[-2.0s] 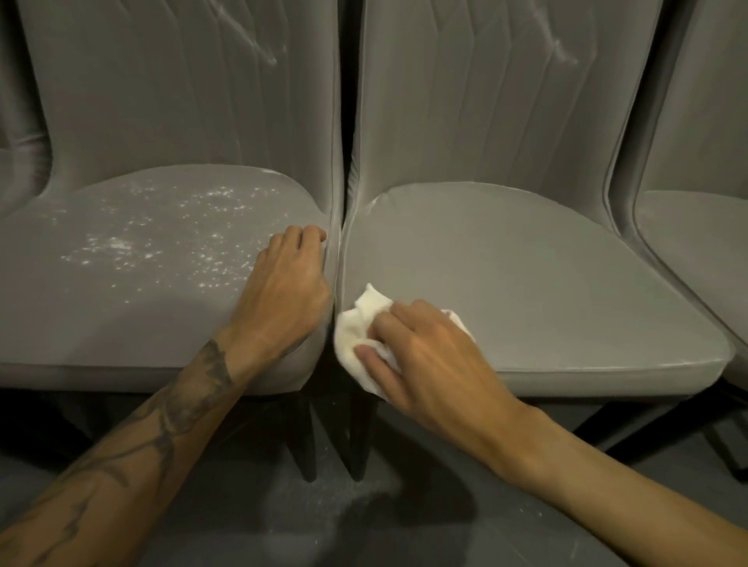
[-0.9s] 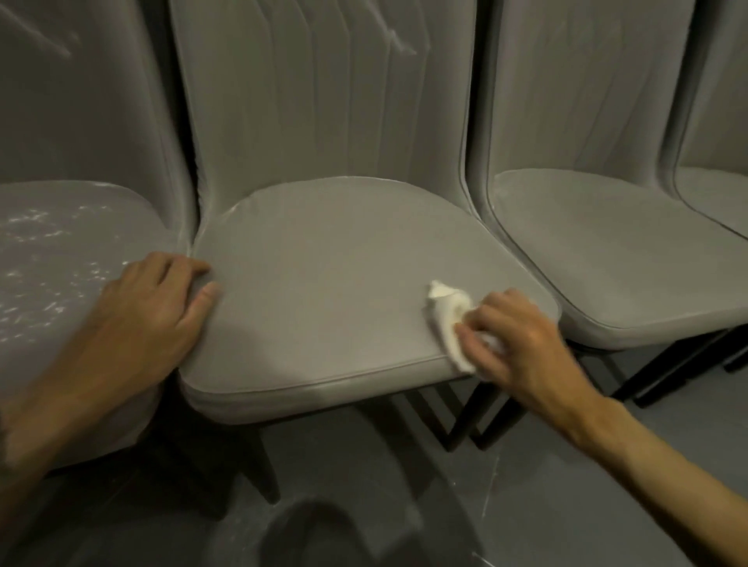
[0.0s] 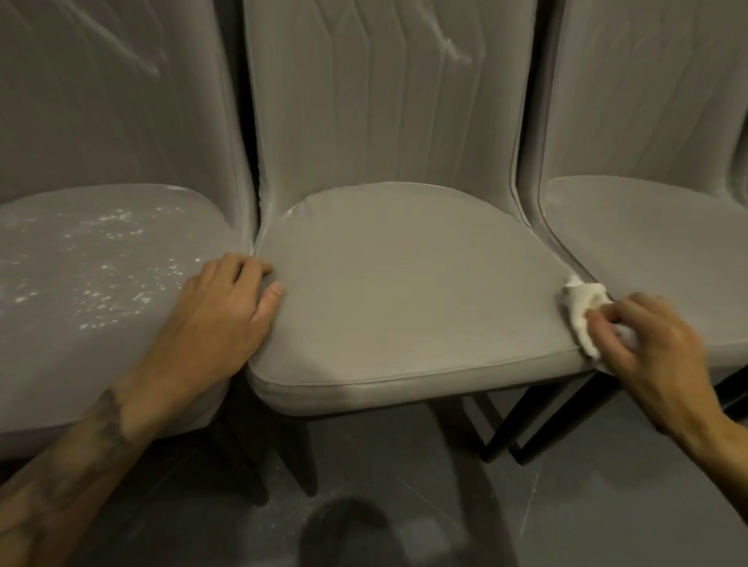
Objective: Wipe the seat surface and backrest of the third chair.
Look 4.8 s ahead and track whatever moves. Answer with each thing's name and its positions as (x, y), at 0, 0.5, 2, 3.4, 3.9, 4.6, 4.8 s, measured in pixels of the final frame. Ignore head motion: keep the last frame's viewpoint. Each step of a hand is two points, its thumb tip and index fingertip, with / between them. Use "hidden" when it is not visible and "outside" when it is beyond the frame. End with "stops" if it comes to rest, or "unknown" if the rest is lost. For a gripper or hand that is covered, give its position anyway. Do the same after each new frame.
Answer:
white wiping cloth: (588, 316) (544, 266) (395, 168) (361, 169) (340, 173) (295, 194) (289, 204)
left hand: (275, 287)/(260, 276) (277, 279)/(264, 278) (280, 246)/(277, 246) (279, 248)/(281, 246) (276, 247)/(279, 245) (270, 243)/(276, 242) (267, 245)/(277, 242)
right hand: (592, 315)/(597, 332) (543, 261)/(556, 277) (394, 179)/(396, 183) (363, 180)/(361, 185) (343, 182)/(343, 191) (296, 200)/(300, 213) (287, 222)/(283, 228)

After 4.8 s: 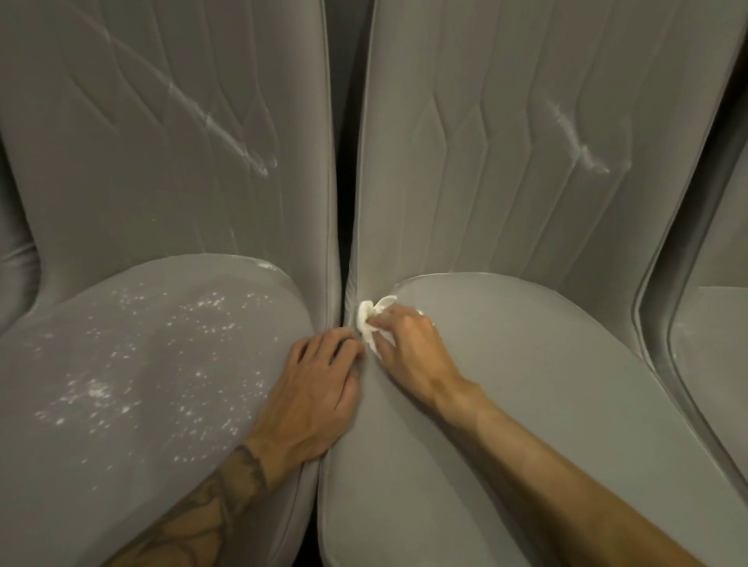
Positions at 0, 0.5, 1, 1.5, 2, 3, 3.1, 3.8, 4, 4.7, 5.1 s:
white wiping cloth: (376, 319) (364, 354) (419, 298) (437, 275) (406, 289) (436, 231) (487, 191) (568, 148) (609, 77) (614, 66) (639, 41)
left hand: (350, 371)/(359, 362) (334, 363)/(337, 366) (343, 349)/(342, 354) (351, 355)/(347, 352) (348, 355)/(347, 352) (371, 248)/(361, 201) (381, 215)/(377, 164) (405, 141)/(399, 84) stops
right hand: (372, 341)/(367, 344) (372, 366)/(361, 362) (428, 313)/(422, 307) (435, 280)/(421, 275) (402, 295)/(392, 300) (448, 260)/(444, 247) (496, 223)/(495, 206) (583, 156)/(585, 140) (612, 97)/(625, 88) (622, 72)/(641, 66) (634, 58)/(654, 53)

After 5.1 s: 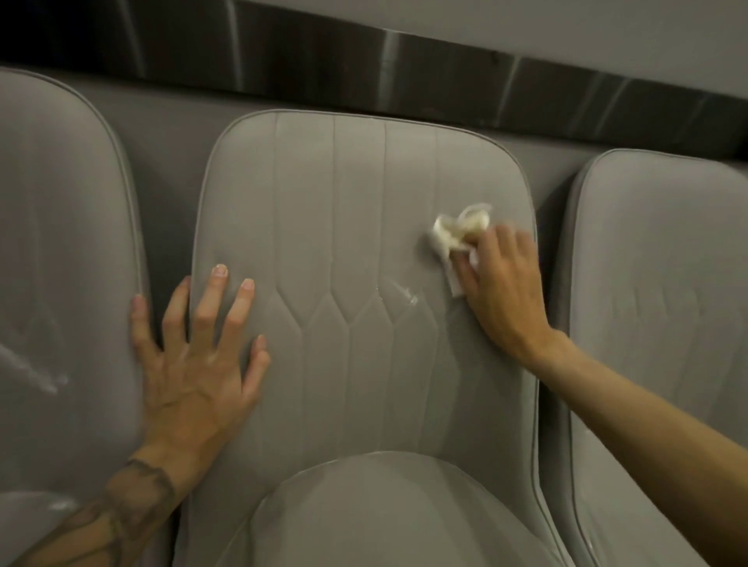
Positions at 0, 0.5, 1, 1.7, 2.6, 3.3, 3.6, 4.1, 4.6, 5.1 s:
white wiping cloth: (460, 238) (446, 293) (431, 382) (441, 293) (431, 142) (387, 319) (405, 257) (387, 311) (378, 308) (376, 227)
right hand: (460, 252)/(475, 247) (451, 300)/(467, 293) (445, 386)/(451, 373) (448, 304)/(461, 296) (430, 157)/(449, 149) (392, 324)/(404, 319) (408, 270)/(422, 267) (384, 315)/(410, 317) (375, 311)/(397, 318) (376, 229)/(394, 241)

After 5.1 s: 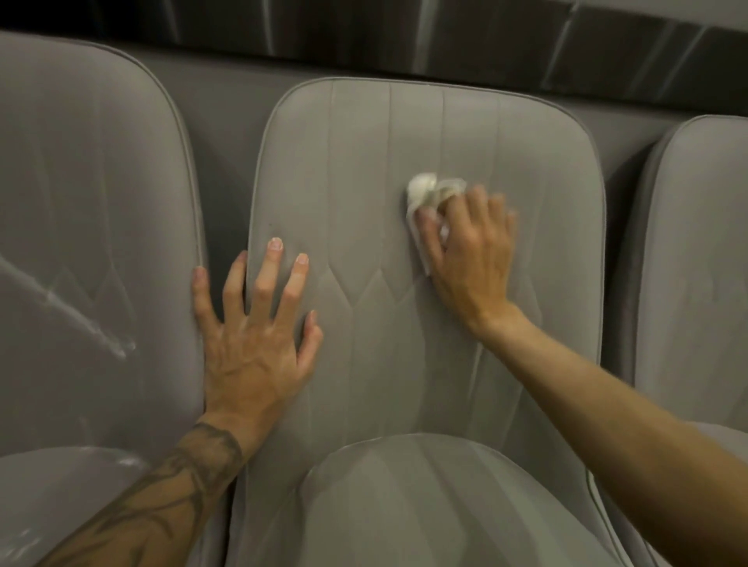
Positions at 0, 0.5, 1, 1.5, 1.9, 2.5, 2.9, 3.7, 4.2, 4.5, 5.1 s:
white wiping cloth: (430, 202) (403, 236) (386, 268) (377, 367) (374, 364) (369, 325) (358, 275) (365, 246) (346, 371) (342, 360) (342, 95)
left hand: (302, 309)/(288, 254) (301, 310)/(289, 254) (302, 310)/(290, 255) (300, 309)/(288, 255) (301, 308)/(290, 255) (301, 308)/(290, 253) (301, 310)/(290, 253) (300, 310)/(290, 254) (297, 308)/(291, 253) (296, 309)/(290, 253) (287, 306)/(286, 253)
right hand: (431, 204)/(448, 218) (402, 233)/(427, 245) (386, 267)/(409, 271) (378, 362)/(398, 360) (376, 366)/(382, 361) (372, 325)/(388, 319) (357, 275)/(380, 274) (369, 253)/(386, 245) (342, 376)/(350, 367) (346, 363)/(358, 359) (337, 94)/(360, 103)

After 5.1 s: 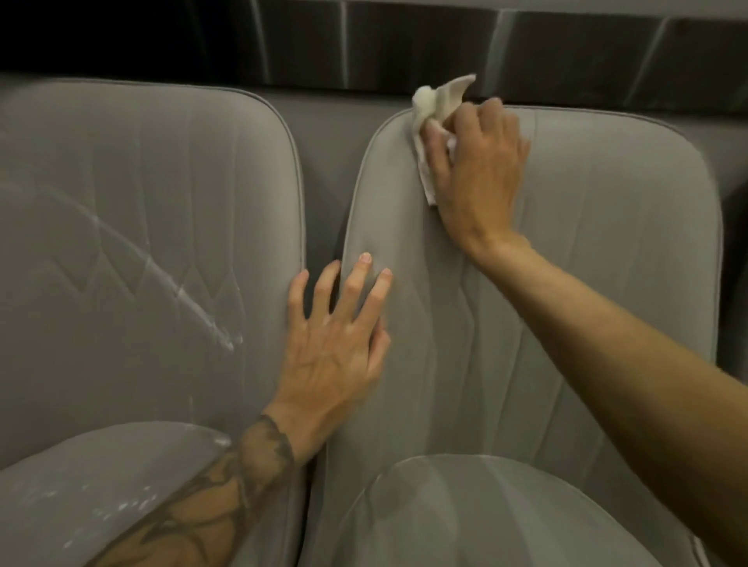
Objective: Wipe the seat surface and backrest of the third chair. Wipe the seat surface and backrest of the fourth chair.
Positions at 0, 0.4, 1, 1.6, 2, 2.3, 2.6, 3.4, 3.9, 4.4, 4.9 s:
white wiping cloth: (437, 123) (389, 115) (357, 260) (338, 414) (343, 424) (394, 464) outside outside outside (249, 553) (225, 559)
left hand: (372, 315)/(375, 266) (325, 297)/(320, 255) (330, 299)/(317, 274) (306, 310)/(305, 264) (310, 382)/(316, 342) (298, 507)/(309, 461) (298, 549)/(310, 508) outside outside outside outside
right hand: (435, 123)/(452, 129) (389, 113)/(408, 116) (362, 265)/(379, 268) (346, 411)/(367, 406) (337, 440)/(354, 433) (389, 467)/(399, 460) outside/(341, 560) outside outside (231, 545)/(258, 529) outside

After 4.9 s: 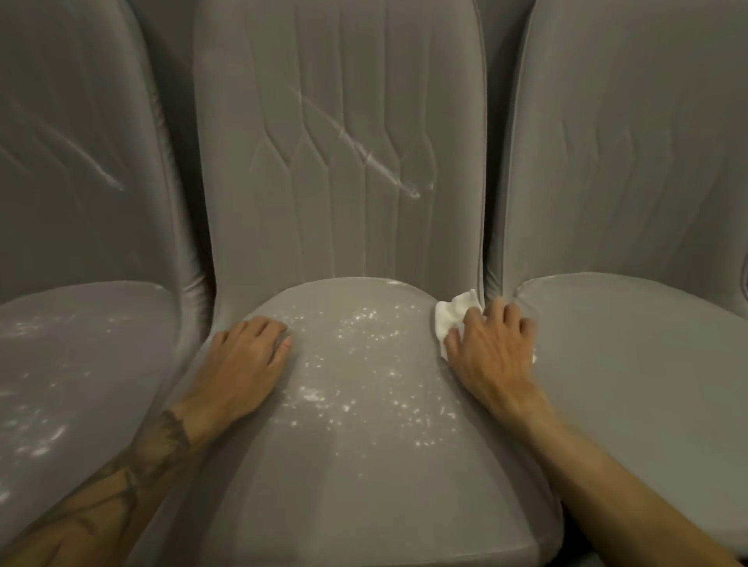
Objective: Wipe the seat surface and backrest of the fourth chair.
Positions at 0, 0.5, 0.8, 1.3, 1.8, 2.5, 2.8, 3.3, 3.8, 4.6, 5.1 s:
white wiping cloth: (462, 321) (425, 343) (452, 332) (394, 315) (391, 314) (428, 312) (423, 316) (415, 307) (430, 322) (465, 343) (434, 366)
left hand: (287, 338)/(285, 335) (240, 343)/(244, 345) (243, 343)/(245, 344) (244, 345)/(248, 335) stops
right hand: (456, 325)/(475, 327) (407, 352)/(421, 355) (423, 321)/(440, 319) (370, 306)/(378, 308) (370, 306)/(381, 308) (405, 296)/(416, 298) (402, 306)/(413, 311) (398, 294)/(412, 297) (407, 306)/(419, 306) (445, 331)/(455, 335) (411, 364)/(421, 370)

